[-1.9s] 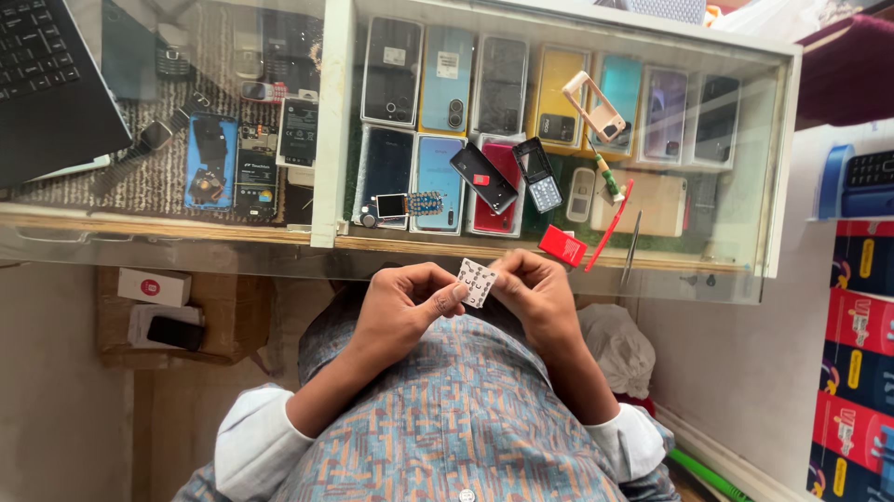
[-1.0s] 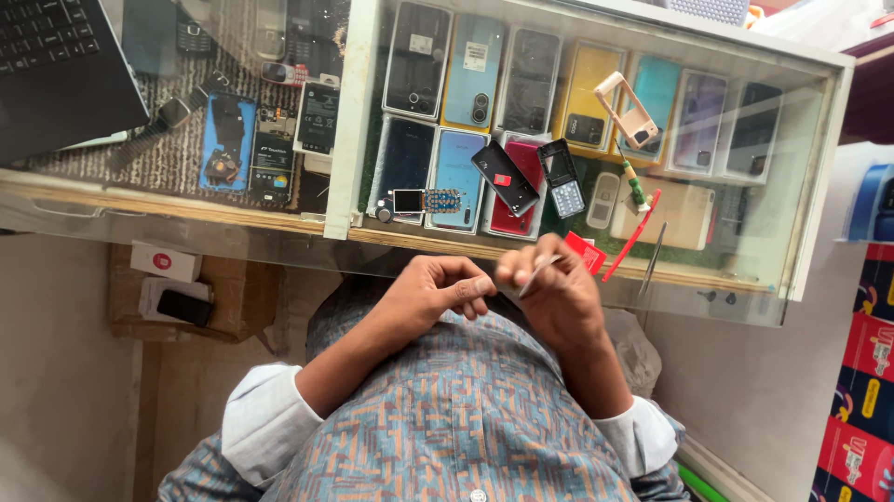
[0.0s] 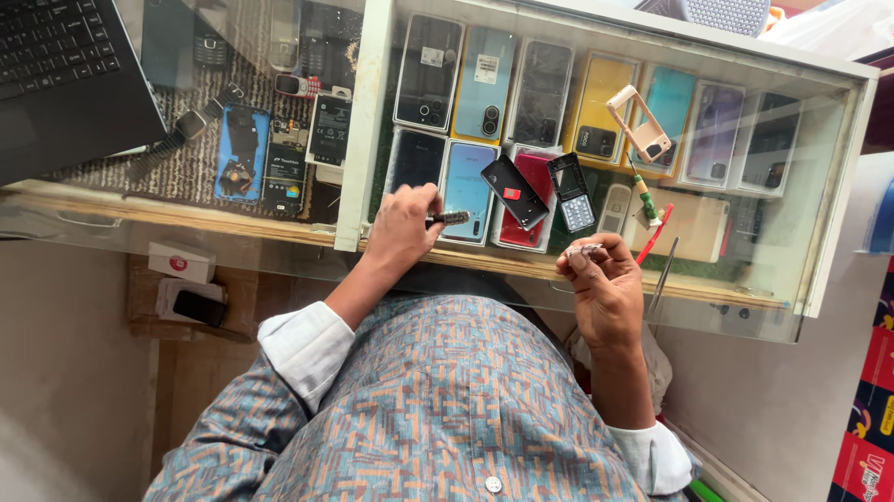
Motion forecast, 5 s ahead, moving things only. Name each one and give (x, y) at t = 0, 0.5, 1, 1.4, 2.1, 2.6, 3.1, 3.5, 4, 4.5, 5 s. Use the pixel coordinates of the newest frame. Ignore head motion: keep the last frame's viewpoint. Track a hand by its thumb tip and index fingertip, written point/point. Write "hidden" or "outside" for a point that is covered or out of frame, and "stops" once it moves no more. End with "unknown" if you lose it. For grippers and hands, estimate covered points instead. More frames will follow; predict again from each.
white keypad dome sheet: (590, 251) (575, 250) (552, 254) (526, 280) (490, 273) (495, 278) (495, 277) (497, 278) stops
phone circuit board with small screen: (444, 219) (439, 227) (471, 256) (480, 281) (477, 293) (483, 297) (485, 298) (485, 299) stops
left hand: (444, 225)/(436, 211) (438, 214)/(441, 214) (456, 243)/(472, 234) (456, 273)/(475, 254) (464, 287)/(484, 267) (467, 289)/(485, 269) (468, 290)/(487, 270) stops
right hand: (579, 255)/(588, 243) (579, 255)/(588, 247) (570, 253)/(568, 246) (540, 272)/(538, 269) (505, 262)/(506, 261) (506, 265)/(507, 264) (506, 266)/(508, 263) (507, 267)/(508, 264) stops

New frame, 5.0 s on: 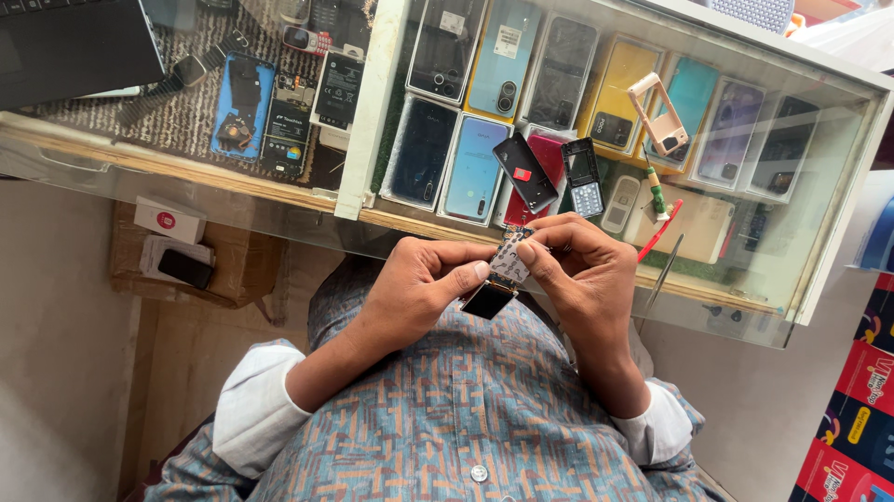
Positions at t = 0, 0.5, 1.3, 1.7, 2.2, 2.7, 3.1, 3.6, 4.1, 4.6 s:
white keypad dome sheet: (511, 261) (511, 257) (513, 254) (515, 256) (513, 259) (512, 265) (512, 271) stops
phone circuit board with small screen: (499, 280) (499, 276) (502, 273) (503, 273) (502, 278) (501, 284) (501, 293) stops
left hand: (481, 268)/(501, 251) (485, 265)/(502, 249) (486, 262)/(503, 246) (484, 264)/(500, 244) (486, 269)/(501, 250) (484, 276)/(501, 255) (485, 281)/(501, 264) (486, 290)/(505, 274) (488, 290)/(506, 274) (488, 282)/(506, 269)
right hand: (522, 249)/(524, 244) (523, 249)/(525, 244) (527, 241)/(537, 230) (539, 247)/(541, 234) (531, 246)/(538, 234) (529, 251)/(539, 237) (528, 258)/(538, 245) (526, 266)/(538, 256) (530, 263)/(585, 216) (527, 259)/(561, 218)

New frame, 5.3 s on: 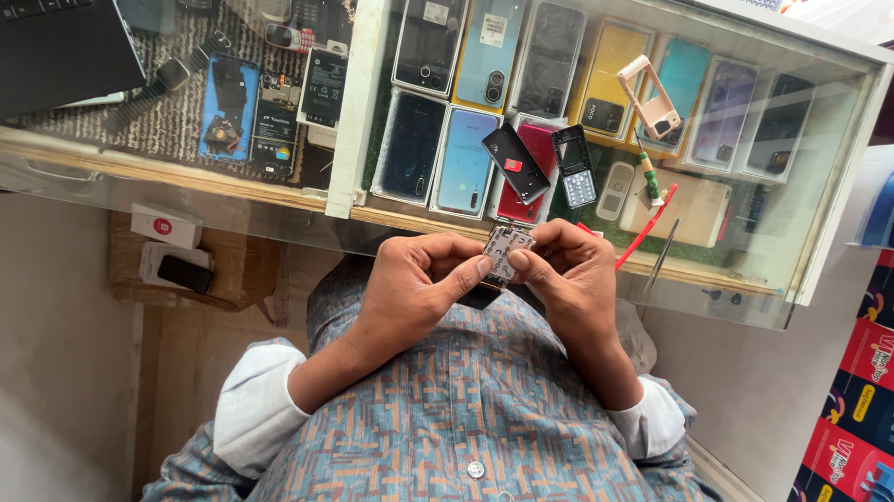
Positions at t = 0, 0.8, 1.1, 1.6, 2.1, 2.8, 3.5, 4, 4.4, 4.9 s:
white keypad dome sheet: (507, 251) (489, 263) (489, 260) (493, 258) (487, 254) (493, 242) (507, 235) (458, 213) (428, 234) (413, 238)
phone circuit board with small screen: (493, 278) (478, 279) (479, 278) (482, 278) (480, 272) (488, 264) (497, 259) (455, 239) (431, 260) (416, 263)
peach phone housing frame: (650, 98) (650, 98) (650, 98) (650, 98) (650, 98) (650, 98) (650, 98) (650, 98) (643, 93) (692, 64)
left hand: (484, 265)/(497, 254) (488, 251)/(491, 243) (492, 249)/(494, 243) (502, 251)/(505, 241) (491, 244)/(492, 242) (486, 245)/(489, 237) (501, 251)/(503, 233) (447, 239)/(450, 230) (415, 258)/(419, 246) (397, 257)/(400, 241)
right hand: (514, 255)/(518, 251) (501, 257)/(502, 249) (508, 258)/(505, 250) (506, 265)/(510, 251) (505, 264)/(508, 248) (508, 267)/(509, 246) (519, 266)/(523, 241) (585, 165)/(578, 144) (631, 123)/(658, 93) (678, 93)/(717, 67)

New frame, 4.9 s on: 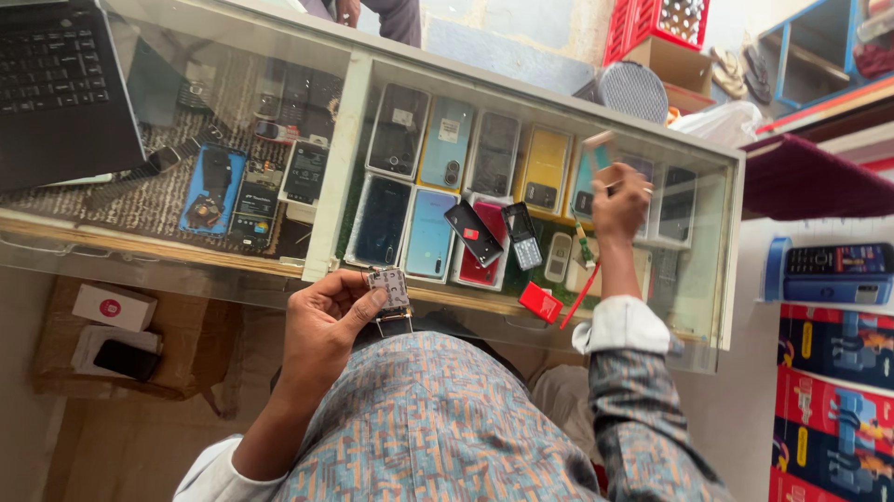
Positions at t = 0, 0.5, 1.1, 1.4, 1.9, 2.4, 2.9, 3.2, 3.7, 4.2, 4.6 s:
white keypad dome sheet: (390, 289) (396, 288) (383, 258) (383, 252) (393, 237) stops
phone circuit board with small screen: (393, 311) (398, 308) (373, 278) (372, 271) (381, 248) stops
peach phone housing frame: (602, 156) (622, 162) (647, 181) (595, 220) (538, 251) (484, 304) (542, 282) (585, 308) (622, 294) (648, 299) (660, 283)
red toothbrush: (580, 297) (580, 297) (580, 297) (580, 297) (580, 297) (580, 297) (615, 279) (708, 263) (698, 279) (731, 285) (738, 285)
left hand: (382, 294)/(384, 282) (392, 290)/(395, 279) (385, 250)/(387, 248) (387, 246)/(383, 236) (415, 241)/(404, 221) (522, 255)/(541, 289) (563, 226)/(601, 250) (612, 249)/(652, 269) (669, 295)/(683, 275) (703, 300)/(718, 287) (716, 292)/(736, 272)
right hand: (592, 175)/(615, 156) (607, 171)/(642, 154) (670, 189)/(647, 178) (621, 228)/(597, 211) (596, 247)/(558, 247) (546, 267)/(527, 278) (604, 284)/(629, 268) (700, 279)/(704, 262) (693, 277)/(699, 278) (721, 281)/(734, 283) (734, 278)/(751, 288)

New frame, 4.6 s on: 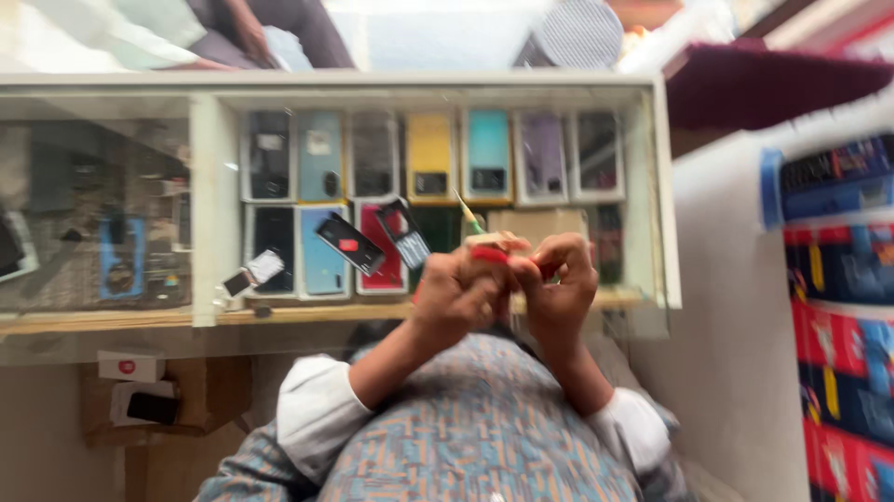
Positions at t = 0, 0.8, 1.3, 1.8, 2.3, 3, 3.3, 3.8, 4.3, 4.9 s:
peach phone housing frame: (485, 268) (450, 280) (455, 279) (435, 283) (440, 247) (418, 252) (407, 254) (349, 241) (208, 236) (193, 243)
red toothbrush: (520, 262) (452, 280) (459, 275) (496, 248) (530, 223) (444, 257) (449, 268) (346, 278) (120, 263) (135, 271)
left hand: (497, 275)/(519, 247) (458, 282)/(477, 258) (466, 281)/(480, 282) (447, 267)/(471, 249) (449, 245)/(463, 223) (407, 238)/(435, 222) (399, 236)/(417, 225) (280, 248)/(362, 212) (131, 274)/(219, 207) (90, 261)/(195, 218)
right hand: (514, 255)/(545, 261) (490, 264)/(509, 264) (508, 247)/(530, 256) (535, 237)/(557, 252) (560, 227)/(565, 237) (474, 249)/(488, 260) (490, 262)/(501, 271) (415, 281)/(435, 291) (308, 268)/(339, 281) (324, 266)/(353, 283)

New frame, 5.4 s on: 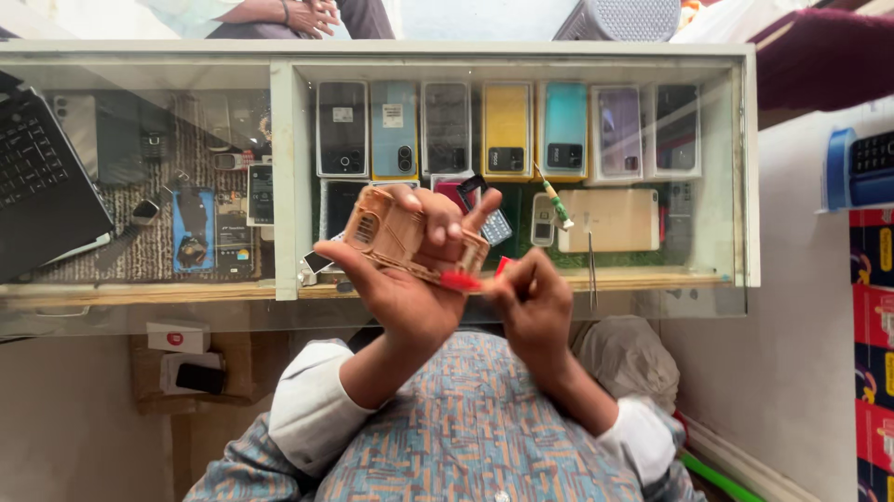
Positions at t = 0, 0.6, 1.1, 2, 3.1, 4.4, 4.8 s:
peach phone housing frame: (416, 241) (463, 252) (479, 252) (545, 272) (563, 255) (737, 173) (559, 271)
red toothbrush: (487, 287) (545, 249) (583, 228) (605, 249) (652, 238) (647, 247) (647, 247)
left hand: (313, 251)/(414, 222) (377, 228)/(461, 218) (399, 220)/(474, 222) (479, 226)/(546, 246) (518, 204)/(557, 234) (500, 235)/(510, 212) (513, 260)/(523, 233)
right hand: (494, 276)/(515, 285) (547, 250)/(554, 261) (589, 231)/(599, 245) (615, 257)/(622, 268) (655, 245)/(666, 240) (722, 187)/(761, 170) (590, 280)/(543, 255)

